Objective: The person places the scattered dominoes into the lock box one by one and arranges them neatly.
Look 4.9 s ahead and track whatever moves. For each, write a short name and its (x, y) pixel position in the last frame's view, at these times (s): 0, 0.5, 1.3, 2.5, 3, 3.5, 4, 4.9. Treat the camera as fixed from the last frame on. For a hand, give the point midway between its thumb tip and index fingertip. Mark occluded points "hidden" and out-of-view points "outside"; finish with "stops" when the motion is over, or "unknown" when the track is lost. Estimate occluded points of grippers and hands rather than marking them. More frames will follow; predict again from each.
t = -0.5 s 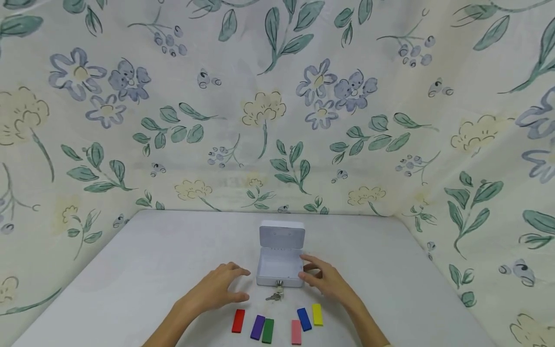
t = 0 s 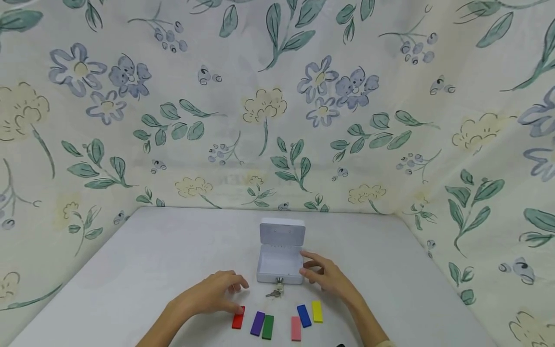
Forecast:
red domino: (238, 318) (238, 316) (239, 316) (239, 309) (243, 299) (247, 288) (251, 276) (262, 257)
left hand: (240, 302) (237, 311) (233, 319) (234, 313) (239, 302) (242, 291) (247, 278) (257, 260)

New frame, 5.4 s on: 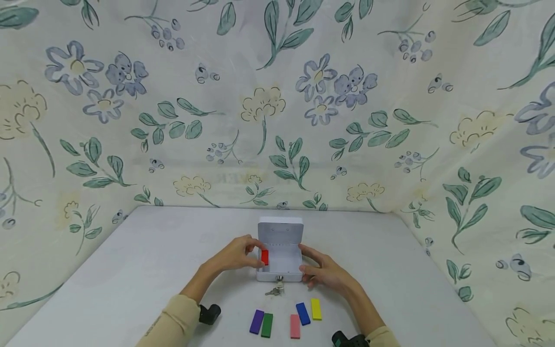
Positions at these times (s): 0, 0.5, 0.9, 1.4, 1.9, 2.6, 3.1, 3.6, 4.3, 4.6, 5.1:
left hand: (259, 260) (259, 261) (261, 262) (260, 264) (259, 264) (261, 261) (262, 264) (254, 281) (250, 310) (247, 319) (248, 320)

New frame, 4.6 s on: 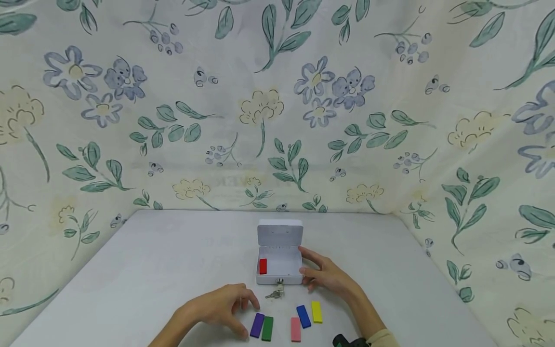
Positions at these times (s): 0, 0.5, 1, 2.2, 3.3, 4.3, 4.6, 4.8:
purple domino: (257, 325) (257, 325) (257, 325) (257, 323) (264, 283) (268, 261) stops
left hand: (247, 323) (249, 324) (250, 324) (251, 323) (256, 286) (261, 263) stops

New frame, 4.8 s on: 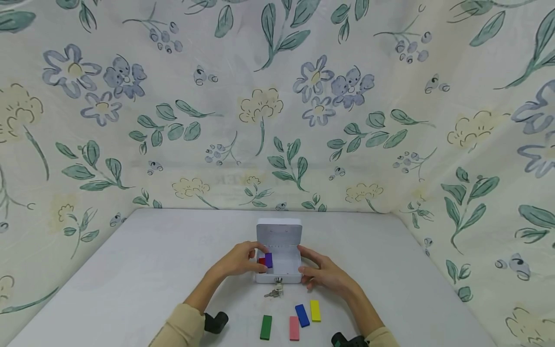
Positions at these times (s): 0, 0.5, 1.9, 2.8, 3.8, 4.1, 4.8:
left hand: (262, 262) (264, 264) (261, 266) (260, 265) (262, 287) (260, 302) (263, 327)

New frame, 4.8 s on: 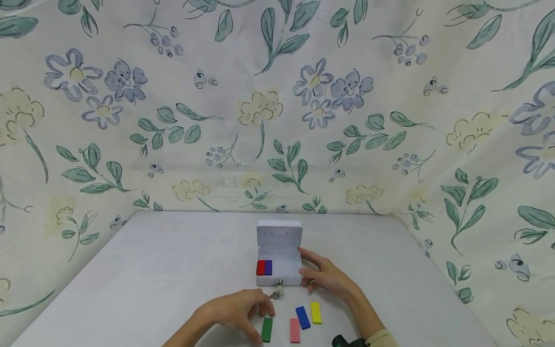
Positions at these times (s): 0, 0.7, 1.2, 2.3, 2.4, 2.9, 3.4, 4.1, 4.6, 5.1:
green domino: (266, 330) (267, 329) (267, 323) (269, 276) (270, 273) (273, 265) (272, 263) (273, 265) stops
left hand: (263, 329) (264, 330) (264, 323) (264, 279) (265, 275) (267, 266) stops

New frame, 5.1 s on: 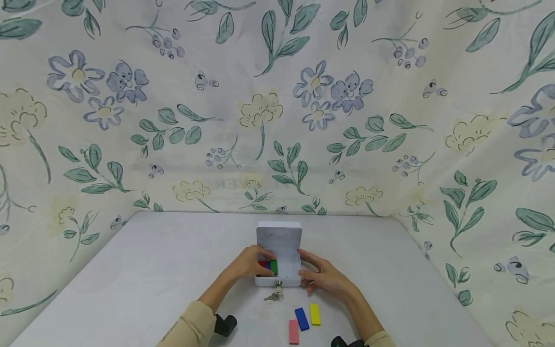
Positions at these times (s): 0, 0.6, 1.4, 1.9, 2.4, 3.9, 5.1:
left hand: (270, 268) (271, 269) (268, 268) (269, 274) (273, 281) (289, 326) (293, 331)

